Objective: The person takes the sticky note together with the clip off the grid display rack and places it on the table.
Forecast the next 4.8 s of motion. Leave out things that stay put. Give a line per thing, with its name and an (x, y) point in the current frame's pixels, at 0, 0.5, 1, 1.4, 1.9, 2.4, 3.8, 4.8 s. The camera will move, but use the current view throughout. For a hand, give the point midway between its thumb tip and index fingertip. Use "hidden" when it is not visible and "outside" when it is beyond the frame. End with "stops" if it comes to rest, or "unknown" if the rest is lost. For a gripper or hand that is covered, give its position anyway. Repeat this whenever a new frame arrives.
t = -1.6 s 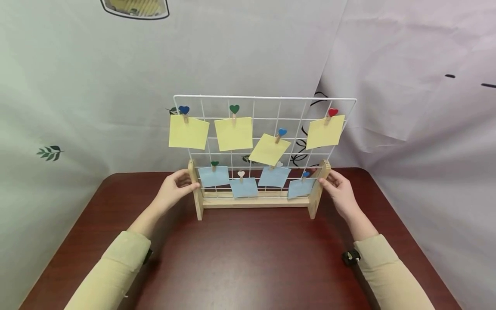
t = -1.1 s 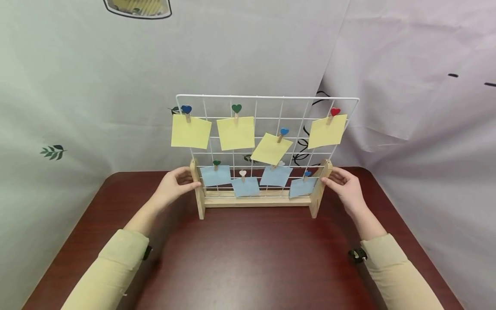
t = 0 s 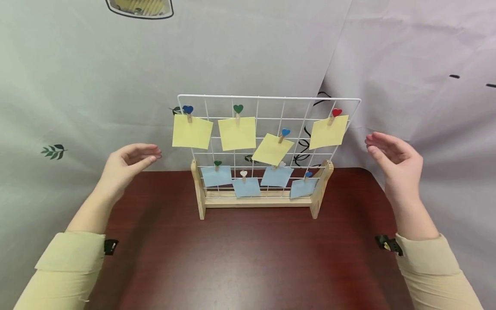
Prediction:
left hand: (151, 154) (144, 137) (149, 124) (159, 122) (166, 119) (175, 117) stops
right hand: (371, 140) (335, 130) (268, 123) (219, 120) (192, 112) (186, 108) (179, 108) (179, 110)

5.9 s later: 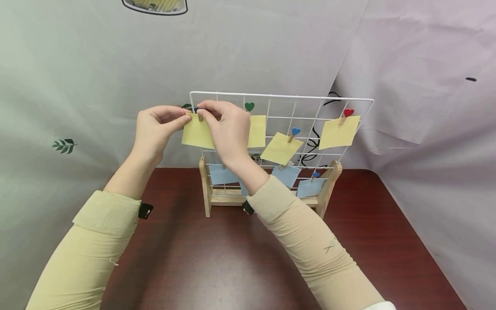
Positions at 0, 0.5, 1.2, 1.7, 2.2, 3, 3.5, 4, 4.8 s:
yellow sticky note: (199, 131) (198, 131) (195, 128) (194, 131) (189, 144) (173, 161) hidden hidden (180, 202)
wooden clip with dark blue heart: (198, 113) (198, 113) (193, 109) (205, 110) (227, 123) (271, 147) (294, 159) (315, 174) (328, 199)
left hand: (184, 113) (184, 112) (177, 109) (174, 114) (168, 129) (154, 150) unknown
right hand: (192, 105) (192, 104) (189, 100) (202, 103) (225, 118) (270, 143) (296, 156) (317, 172) (327, 196)

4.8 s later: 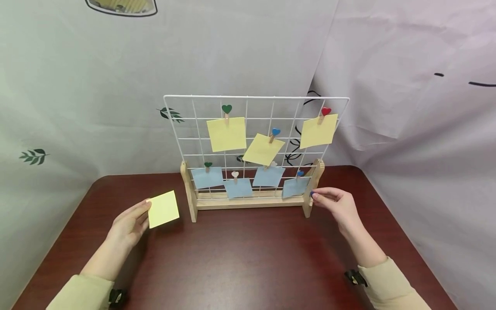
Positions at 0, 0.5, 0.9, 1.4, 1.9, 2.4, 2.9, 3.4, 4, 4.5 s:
yellow sticky note: (163, 209) (172, 213) (174, 214) (171, 216) (171, 215) (170, 217) (166, 223) stops
wooden clip with dark blue heart: (312, 198) (319, 204) (317, 206) (320, 206) stops
left hand: (143, 203) (148, 207) (152, 208) (152, 209) (150, 210) (149, 212) (143, 209) (147, 203) (153, 195) (155, 186)
right hand: (311, 195) (317, 201) (316, 203) (319, 205) (320, 206) (321, 205) (324, 196) (327, 189) (330, 181) (319, 177)

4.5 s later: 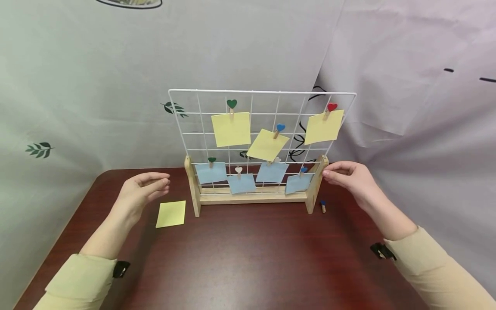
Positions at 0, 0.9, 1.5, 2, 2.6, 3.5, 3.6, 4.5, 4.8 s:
left hand: (160, 181) (189, 167) (201, 153) (209, 144) (211, 140) stops
right hand: (323, 173) (291, 165) (270, 153) (253, 136) (241, 111) (233, 102) (233, 102) (228, 102) (226, 102)

